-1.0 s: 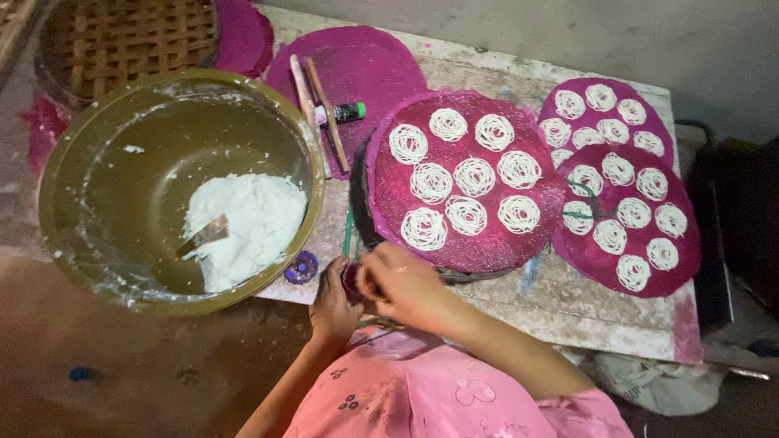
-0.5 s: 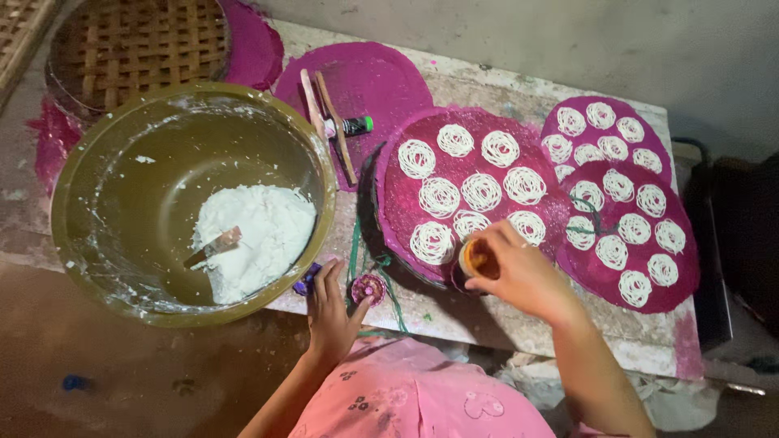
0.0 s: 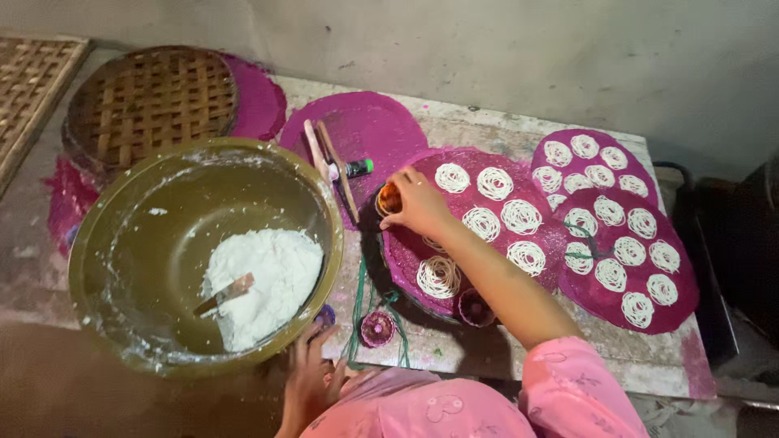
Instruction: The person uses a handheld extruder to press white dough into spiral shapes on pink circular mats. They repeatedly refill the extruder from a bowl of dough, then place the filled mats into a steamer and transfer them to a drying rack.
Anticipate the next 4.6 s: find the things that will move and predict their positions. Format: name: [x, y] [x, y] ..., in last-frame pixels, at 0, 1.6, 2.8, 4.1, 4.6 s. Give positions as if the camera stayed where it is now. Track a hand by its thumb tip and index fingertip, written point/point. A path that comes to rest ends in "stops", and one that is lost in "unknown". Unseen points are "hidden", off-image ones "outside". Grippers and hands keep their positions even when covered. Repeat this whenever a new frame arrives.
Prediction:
round woven bamboo tray: [151, 107] [135, 76] [447, 219] [463, 230] [463, 230]
pink mat with dough spirals: [622, 259] [622, 259] [622, 259] [612, 259] [772, 375]
small orange cup: [389, 198] [480, 151] hidden hidden hidden
left hand: [344, 360]/[331, 329] [67, 81]/[86, 81] [349, 231]/[331, 224] [552, 248]/[545, 249] [663, 313]/[684, 304]
right hand: [387, 224]/[394, 181] [577, 231]/[601, 218] [522, 239]/[545, 224] [696, 261]/[701, 261] outside

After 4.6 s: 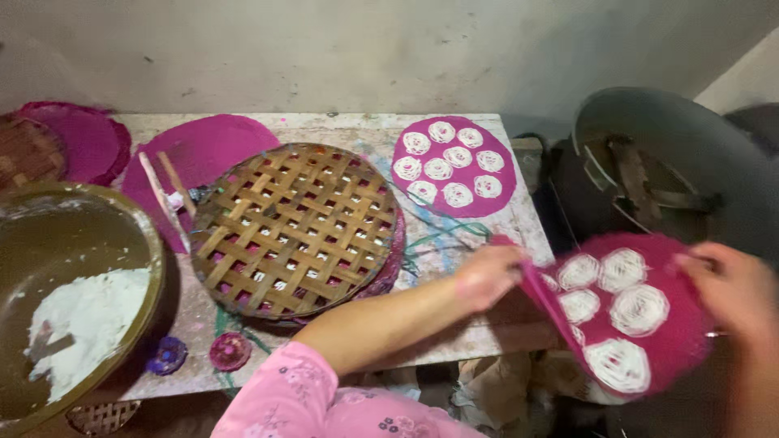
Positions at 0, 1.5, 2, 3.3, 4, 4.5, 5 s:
round woven bamboo tray: [18, 152] [18, 152] [18, 152] [18, 152] [18, 152] outside outside
pink mat with dough spirals: [615, 310] [332, 208] [310, 195] stops
small bright pink cup: hidden hidden hidden [213, 216] [209, 195] stops
small dark pink cup: [229, 352] [229, 352] [222, 340] [370, 174] [348, 131] stops
left hand: [520, 274]/[534, 261] [229, 285]/[215, 278] [246, 355]/[221, 317] [239, 220]/[188, 194] outside outside outside
right hand: [677, 259]/[685, 256] [418, 183]/[421, 176] [293, 284]/[289, 272] [366, 189]/[379, 158] [364, 137]/[384, 108] unknown

